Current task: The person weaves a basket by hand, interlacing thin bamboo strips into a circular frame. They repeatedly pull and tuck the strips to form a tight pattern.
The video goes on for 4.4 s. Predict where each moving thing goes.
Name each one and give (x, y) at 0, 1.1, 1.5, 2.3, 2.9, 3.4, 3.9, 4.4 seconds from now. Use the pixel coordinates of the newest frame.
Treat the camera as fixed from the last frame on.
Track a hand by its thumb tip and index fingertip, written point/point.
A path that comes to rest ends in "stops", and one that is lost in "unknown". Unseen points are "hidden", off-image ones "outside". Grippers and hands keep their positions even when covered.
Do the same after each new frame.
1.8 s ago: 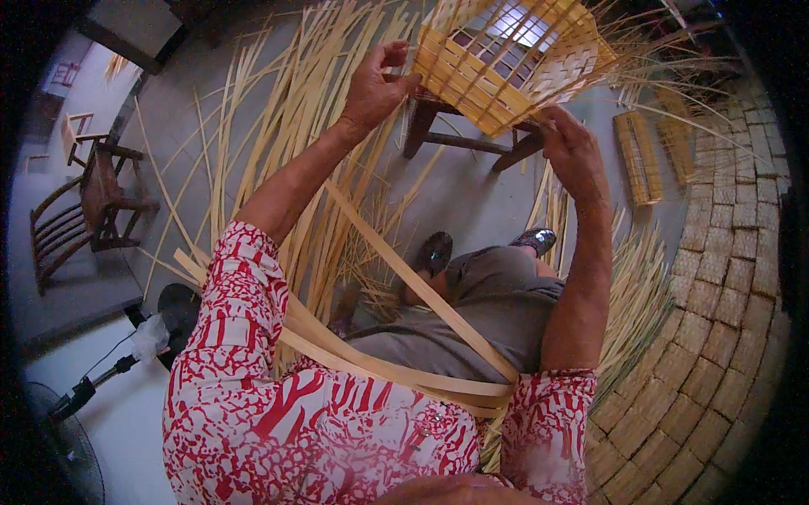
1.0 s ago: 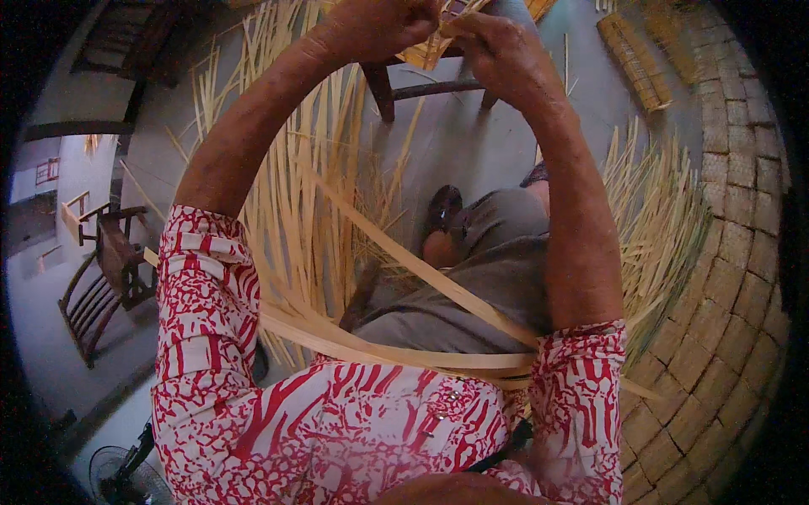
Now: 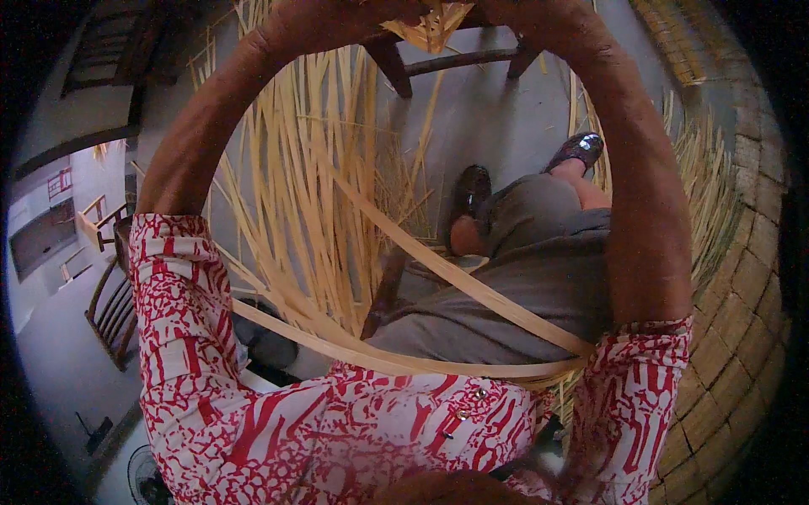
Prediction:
partly woven bamboo basket: (430, 20) outside outside outside outside outside outside outside
left hand: (434, 6)/(427, 5) outside outside outside outside outside outside outside

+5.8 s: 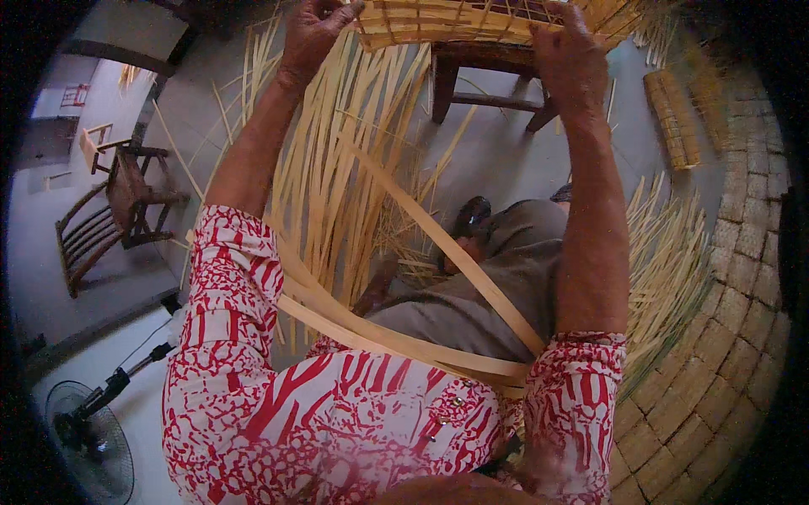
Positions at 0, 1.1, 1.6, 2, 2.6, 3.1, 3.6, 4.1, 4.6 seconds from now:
partly woven bamboo basket: (480, 18) (552, 31) (542, 18) (516, 27) outside outside outside outside outside
wide flat bamboo strip: (445, 242) (445, 242) (445, 242) (445, 242) (525, 186) (574, 109) (630, 147) (631, 164) (648, 170)
long thin bamboo strip: hidden hidden hidden hidden hidden hidden (752, 212) (630, 173) hidden
left hand: outside outside outside/(457, 2) (468, 146)/(475, 138) (480, 154)/(467, 149) (522, 79)/(503, 60) (592, 105)/(584, 84) (638, 21)/(630, 1) (658, 22)/outside
right hand: (545, 20)/(555, 14) (525, 21)/(528, 21) (523, 51)/(533, 51) (547, 66)/(551, 49) (541, 185)/(516, 201) (688, 248)/(682, 251) (679, 216)/(671, 227) (672, 247)/(667, 253) (676, 253)/(668, 256)

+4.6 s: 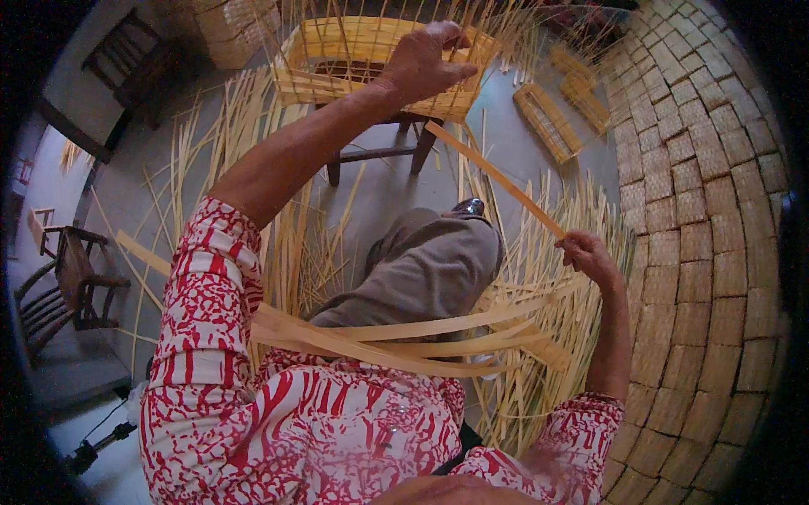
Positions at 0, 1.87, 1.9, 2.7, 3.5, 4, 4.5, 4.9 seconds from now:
partly woven bamboo basket: (379, 61) (377, 43) (379, 56) (412, 94) (422, 78) (426, 67) (423, 80) (412, 72)
wide flat bamboo strip: (512, 189) (495, 83) (498, 89) (481, 107) (467, 94) (473, 85) (466, 90) (474, 87)
long thin bamboo strip: hidden hidden hidden (98, 199) (124, 284) hidden hidden hidden
left hand: (476, 71)/(461, 38) outside outside (343, 54)/(344, 57) (381, 77)/(363, 53) (383, 69)/(381, 52) (377, 75)/(371, 68) (357, 57)/(351, 49)
right hand: (564, 240)/(559, 247) (535, 108)/(526, 105) (531, 110)/(522, 107) (506, 127)/(502, 118) (477, 109)/(472, 105) (483, 102)/(476, 99) (473, 104)/(469, 100) (483, 103)/(479, 103)

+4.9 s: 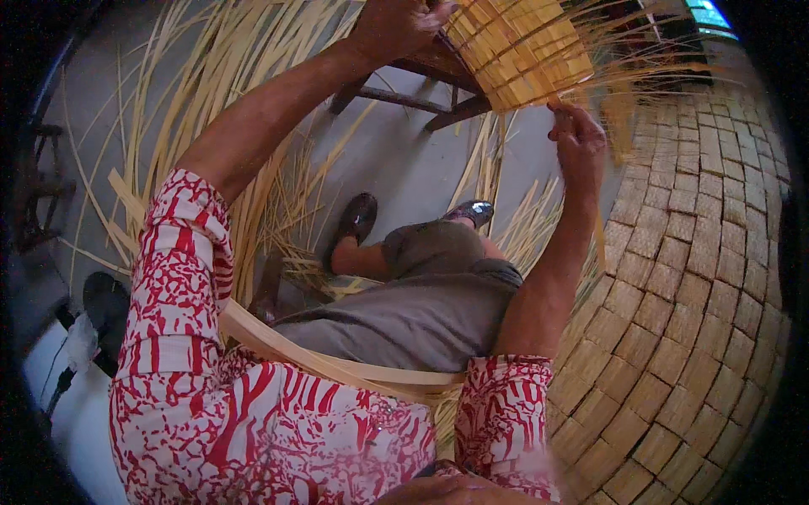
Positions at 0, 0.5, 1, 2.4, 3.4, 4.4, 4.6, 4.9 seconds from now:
partly woven bamboo basket: (518, 48) (517, 57) (510, 61) (492, 64) (470, 96) (460, 146) (461, 151) (463, 142)
wide flat bamboo strip: (569, 98) (576, 104) (595, 225) (587, 189) (582, 170) hidden hidden hidden
left hand: outside outside outside (527, 60)/(516, 52) (473, 85)/(478, 81) (417, 122)/(436, 124) (430, 124)/(446, 121) (449, 112)/(463, 101)
right hand: (558, 111)/(552, 107) (560, 122)/(553, 113) (552, 118)/(548, 114) (507, 75)/(515, 69) (494, 98)/(499, 98) (467, 143)/(511, 145) (466, 138)/(508, 140) (471, 117)/(508, 123)

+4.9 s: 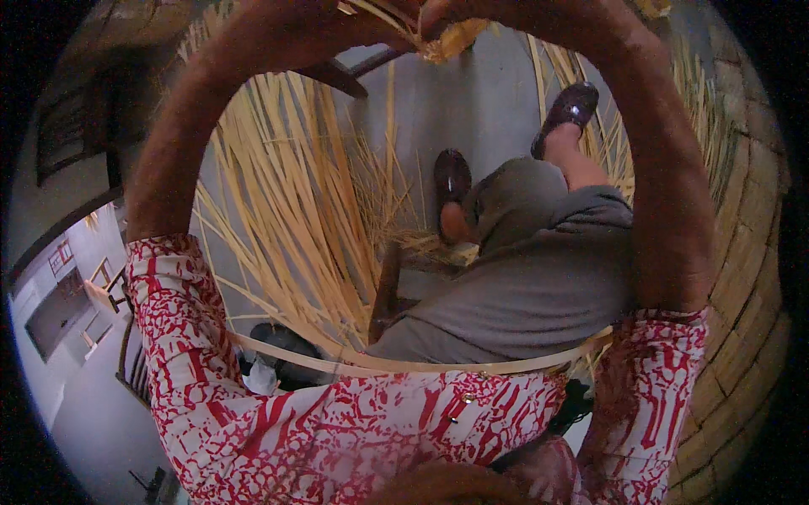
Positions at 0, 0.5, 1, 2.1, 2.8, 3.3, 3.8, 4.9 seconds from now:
partly woven bamboo basket: (453, 35) outside outside outside outside outside outside outside
wide flat bamboo strip: hidden outside outside (543, 61) (608, 16) outside outside hidden
left hand: (397, 15)/outside outside outside outside outside outside outside outside
right hand: (440, 2)/outside outside outside outside unknown

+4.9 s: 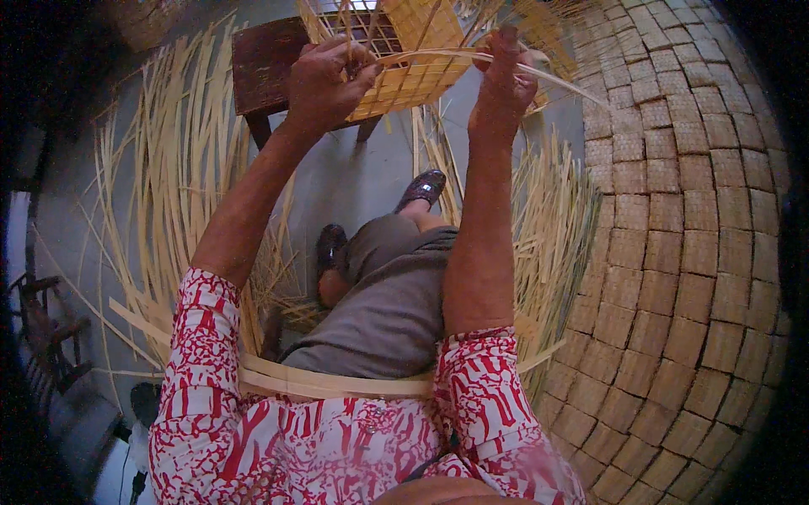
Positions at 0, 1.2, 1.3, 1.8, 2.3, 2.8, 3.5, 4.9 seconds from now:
partly woven bamboo basket: (392, 48) (308, 117) (309, 119) (310, 73) (312, 83) (303, 70) (314, 95) (351, 129)
wide flat bamboo strip: (461, 54) (395, 85) (395, 89) (477, 161) hidden hidden (465, 157) (472, 174)
long thin bamboo strip: (531, 72) hidden hidden (443, 33) (430, 44) (430, 18) hidden hidden
left hand: (371, 63)/(365, 60) (253, 89)/(253, 91) (254, 88)/(253, 91) (246, 81)/(227, 62) (237, 64)/(239, 53) (241, 75)/(229, 63) (255, 69)/(245, 58) (351, 128)/(352, 119)
right hand: (502, 39)/(498, 35) (407, 102)/(396, 92) (403, 105)/(390, 95) (377, 110)/(374, 108) (371, 114)/(363, 116) (363, 109)/(359, 110) (353, 100)/(355, 94) (369, 135)/(366, 123)

